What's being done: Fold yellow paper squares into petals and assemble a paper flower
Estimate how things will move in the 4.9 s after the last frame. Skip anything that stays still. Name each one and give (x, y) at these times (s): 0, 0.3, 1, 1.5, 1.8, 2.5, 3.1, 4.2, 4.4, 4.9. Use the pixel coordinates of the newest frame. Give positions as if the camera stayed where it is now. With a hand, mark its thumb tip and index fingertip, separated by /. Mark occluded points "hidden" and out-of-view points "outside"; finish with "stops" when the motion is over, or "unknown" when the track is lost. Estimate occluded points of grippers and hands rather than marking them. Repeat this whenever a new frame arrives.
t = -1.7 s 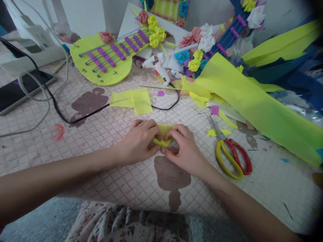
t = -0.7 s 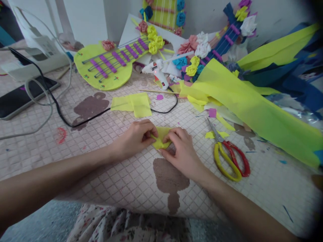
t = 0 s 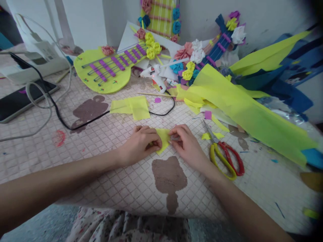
small folded yellow paper square: (163, 140) (161, 142) (162, 133) (165, 141) (164, 142) (159, 141) (157, 137) (163, 137) stops
left hand: (158, 147)/(159, 150) (158, 138)/(159, 139) (159, 127)/(156, 118) (166, 134)/(159, 137) (162, 131)/(156, 136) (156, 132)/(159, 122) (153, 129)/(157, 119) (154, 142)/(155, 145) (154, 141)/(155, 143) (156, 140)/(156, 142)
right hand: (173, 141)/(170, 137) (169, 132)/(171, 126) (169, 129)/(173, 130) (172, 133)/(173, 130) (169, 136)/(171, 136) (170, 142)/(166, 140) (171, 143)/(168, 143) (174, 145)/(170, 143) (171, 143)/(169, 145) (170, 144)/(168, 145)

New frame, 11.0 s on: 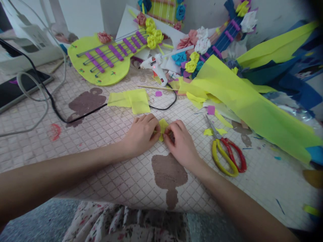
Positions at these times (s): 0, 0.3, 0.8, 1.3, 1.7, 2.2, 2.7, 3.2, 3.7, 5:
left hand: (157, 132)/(158, 132) (158, 133)/(158, 134) (157, 142)/(159, 134) (159, 135)/(158, 134) (150, 130)/(156, 129) (150, 125)/(153, 123) (156, 134)/(158, 125) (157, 129)/(159, 118) (155, 130)/(160, 126) (163, 130)/(161, 127)
right hand: (168, 135)/(167, 135) (167, 135)/(164, 136) (165, 139)/(164, 136) (164, 138)/(165, 136) (165, 137)/(166, 131) (172, 133)/(169, 130) (173, 126)/(172, 124) (174, 126)/(175, 128) (171, 129)/(171, 126) (171, 126)/(175, 125)

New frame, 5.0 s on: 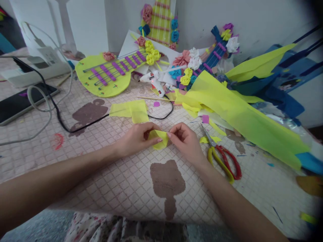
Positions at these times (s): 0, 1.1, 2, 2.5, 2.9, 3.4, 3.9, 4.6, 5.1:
left hand: (161, 138)/(159, 135) (157, 142)/(156, 135) (155, 148)/(156, 148) (155, 146)/(156, 147) (156, 145)/(156, 146) (156, 143)/(155, 145) (155, 143)/(154, 145) (158, 143)/(157, 145) (152, 141)/(156, 137)
right hand: (169, 134)/(172, 134) (175, 143)/(173, 134) (168, 149)/(166, 150) (170, 148)/(168, 148) (170, 146)/(168, 147) (169, 146)/(168, 147) (170, 147)/(168, 147) (167, 146)/(166, 145) (171, 145)/(168, 138)

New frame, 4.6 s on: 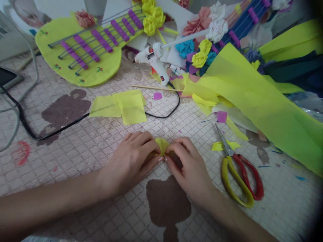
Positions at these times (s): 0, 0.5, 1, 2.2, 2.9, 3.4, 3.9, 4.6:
small folded yellow paper square: (161, 147) (161, 149) (161, 149) (159, 150) (161, 150) (156, 155) (161, 162) (157, 157)
left hand: (158, 155)/(157, 156) (150, 151)/(155, 146) (151, 151)/(157, 142) (161, 158)/(158, 142) (164, 157)/(158, 152) (157, 145)/(153, 146) (156, 154)/(154, 150) (150, 165)/(153, 160)
right hand: (170, 157)/(168, 156) (175, 156)/(171, 148) (172, 153)/(174, 145) (173, 153)/(174, 153) (172, 151)/(175, 152) (168, 157)/(171, 150) (173, 156)/(169, 149) (169, 163)/(165, 164)

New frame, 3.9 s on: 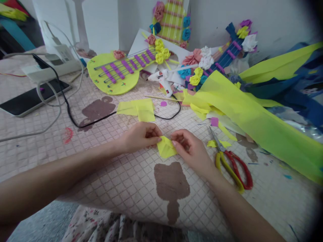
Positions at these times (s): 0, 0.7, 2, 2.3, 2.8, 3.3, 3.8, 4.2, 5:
left hand: (163, 140)/(161, 139) (158, 150)/(160, 145) (159, 144)/(158, 146) (160, 144)/(158, 146) (160, 143)/(157, 146) (158, 143)/(158, 142) (158, 143)/(160, 142) (159, 146)/(158, 147) (159, 143)/(157, 146)
right hand: (176, 143)/(173, 138) (172, 150)/(169, 152) (171, 149)/(172, 153) (171, 149)/(172, 152) (171, 148)/(173, 152) (172, 149)/(172, 148) (172, 149)/(173, 148) (172, 151)/(173, 152) (171, 148)/(173, 152)

